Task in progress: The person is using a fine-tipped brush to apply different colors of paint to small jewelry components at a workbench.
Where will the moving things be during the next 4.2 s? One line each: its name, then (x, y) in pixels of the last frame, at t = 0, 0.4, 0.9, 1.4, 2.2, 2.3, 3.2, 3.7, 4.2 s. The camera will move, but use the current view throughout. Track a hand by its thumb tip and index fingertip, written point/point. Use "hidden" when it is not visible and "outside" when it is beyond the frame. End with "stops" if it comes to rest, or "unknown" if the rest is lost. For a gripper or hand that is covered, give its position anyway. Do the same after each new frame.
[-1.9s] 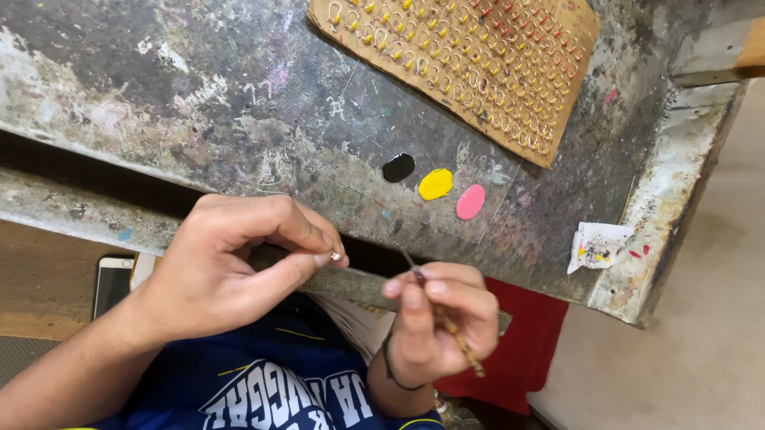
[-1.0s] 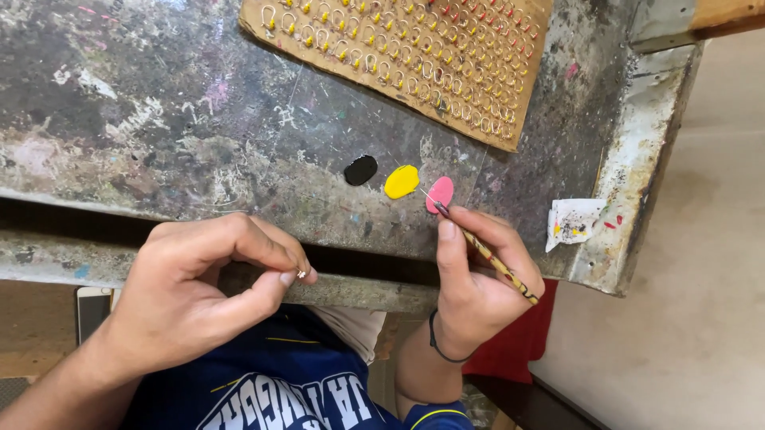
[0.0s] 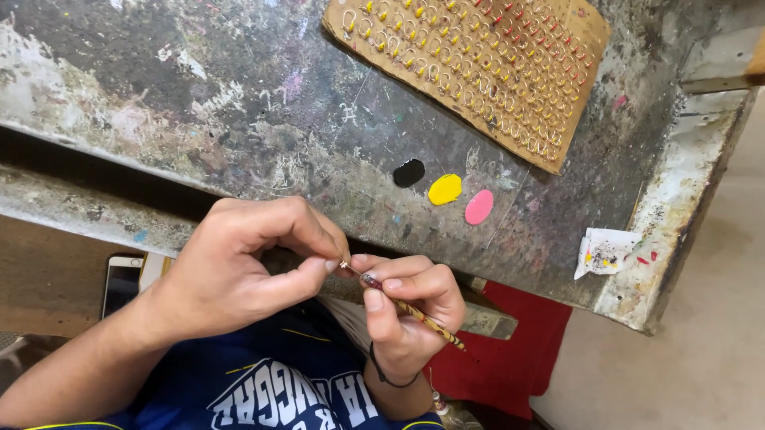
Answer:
fine-tipped paintbrush: (405, 307) (406, 308) (608, 304) (625, 331) (531, 264) (529, 263) (537, 265) (432, 309) (415, 301)
left hand: (329, 258)/(325, 266) (327, 259)/(323, 267) (334, 253)/(327, 255) (336, 253)/(325, 258) (336, 260)/(327, 263) (337, 259)/(327, 263) (335, 255)/(328, 261) (337, 252)/(337, 257) (344, 253)/(338, 256)
right hand: (371, 286)/(393, 293) (373, 289)/(394, 293) (605, 264)/(608, 276) (610, 288)/(615, 294) (505, 238)/(510, 243) (505, 237)/(509, 243) (515, 241)/(518, 242) (414, 298)/(424, 294) (376, 278)/(398, 285)

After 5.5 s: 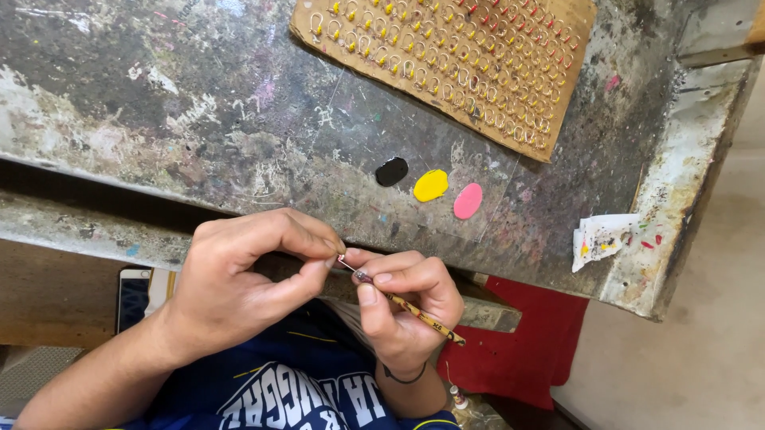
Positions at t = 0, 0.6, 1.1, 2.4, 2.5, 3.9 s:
fine-tipped paintbrush: (404, 303) (403, 301) (403, 301) (402, 302) (402, 302) (454, 319)
right hand: (365, 282)/(383, 286) (367, 281)/(384, 285) (367, 279)/(386, 284) (367, 280)/(384, 284) (368, 280)/(385, 284) (429, 289)/(453, 293)

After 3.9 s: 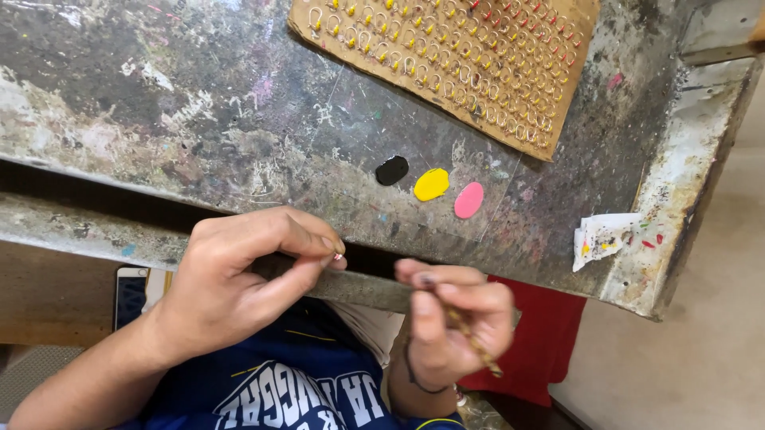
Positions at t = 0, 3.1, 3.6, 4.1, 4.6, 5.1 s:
fine-tipped paintbrush: (457, 320) (561, 342) (551, 337) (549, 335) (552, 337) (545, 285)
small metal jewelry piece: hidden hidden outside outside outside (238, 137)
right hand: (431, 289)/(455, 294) (552, 324)/(552, 317) (542, 313)/(543, 310) (540, 312)/(542, 309) (542, 316)/(545, 312) (517, 258)/(524, 258)

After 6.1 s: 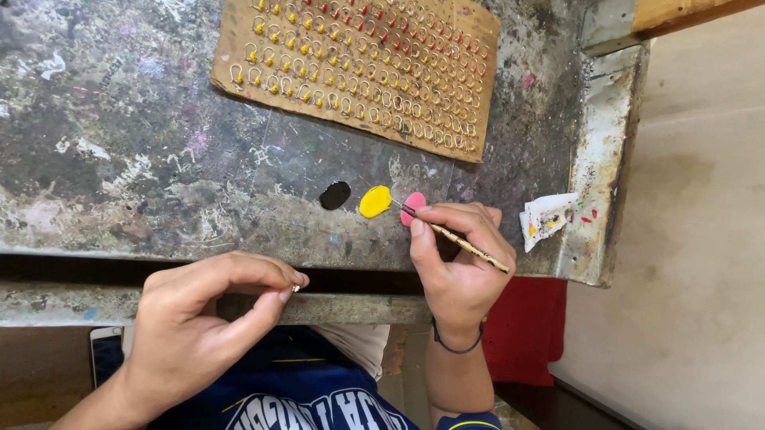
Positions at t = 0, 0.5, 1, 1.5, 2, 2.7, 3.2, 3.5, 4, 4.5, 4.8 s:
fine-tipped paintbrush: (451, 235) (460, 317) (363, 324) (362, 320) (362, 319) (362, 319) (362, 319) (364, 318) (360, 320) (360, 319) (504, 302)
left hand: (285, 286)/(288, 292) (279, 291)/(272, 297) (283, 289)/(273, 293) (283, 286)/(276, 293) (282, 285)/(273, 292) (284, 287)/(274, 293) (283, 286)/(276, 292) (284, 285)/(279, 293) (281, 286)/(278, 295) stops
right hand: (418, 215)/(420, 218) (431, 300)/(440, 294) (328, 307)/(350, 310) (325, 305)/(347, 307) (324, 304)/(343, 306) (324, 304)/(346, 306) (325, 305)/(346, 306) (331, 305)/(350, 299) (324, 304)/(343, 306) (326, 303)/(344, 304) (483, 259)/(496, 268)

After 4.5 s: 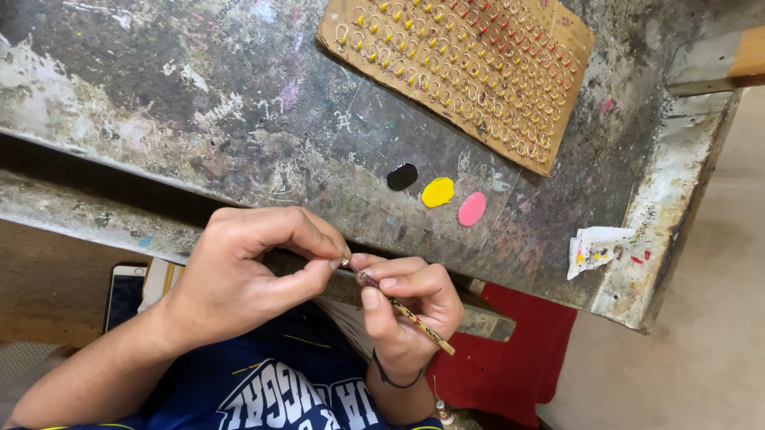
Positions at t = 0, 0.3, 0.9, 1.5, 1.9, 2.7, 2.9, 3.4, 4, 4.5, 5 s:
fine-tipped paintbrush: (402, 309) (544, 324) (592, 295) (537, 265) (533, 259) (542, 265) (542, 273) (425, 307) (416, 304) stops
small metal jewelry piece: (344, 262) (342, 260) (344, 257) (343, 266) (345, 265) (350, 258) (353, 257) stops
left hand: (335, 257)/(331, 268) (331, 260)/(327, 264) (330, 255)/(326, 262) (339, 266)/(327, 271) (341, 265)/(330, 272) (341, 259)/(331, 264) (341, 255)/(341, 262) stops
right hand: (370, 285)/(388, 291) (529, 276)/(542, 288) (587, 275)/(595, 279) (516, 238)/(517, 238) (510, 235)/(512, 233) (524, 244)/(527, 242) (527, 251)/(531, 251) (391, 281)/(410, 288) (381, 279)/(398, 285) stops

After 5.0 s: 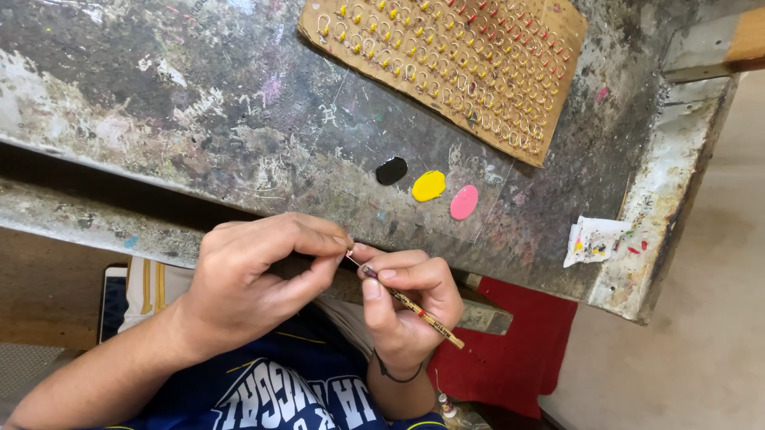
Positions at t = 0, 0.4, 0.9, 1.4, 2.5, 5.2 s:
fine-tipped paintbrush: (406, 302) (407, 303) (407, 301) (406, 301) (405, 301) (547, 356)
right hand: (371, 277)/(388, 281) (371, 277)/(388, 281) (370, 276)/(387, 281) (372, 277)/(389, 281) (369, 276)/(388, 280) (541, 344)/(526, 320)

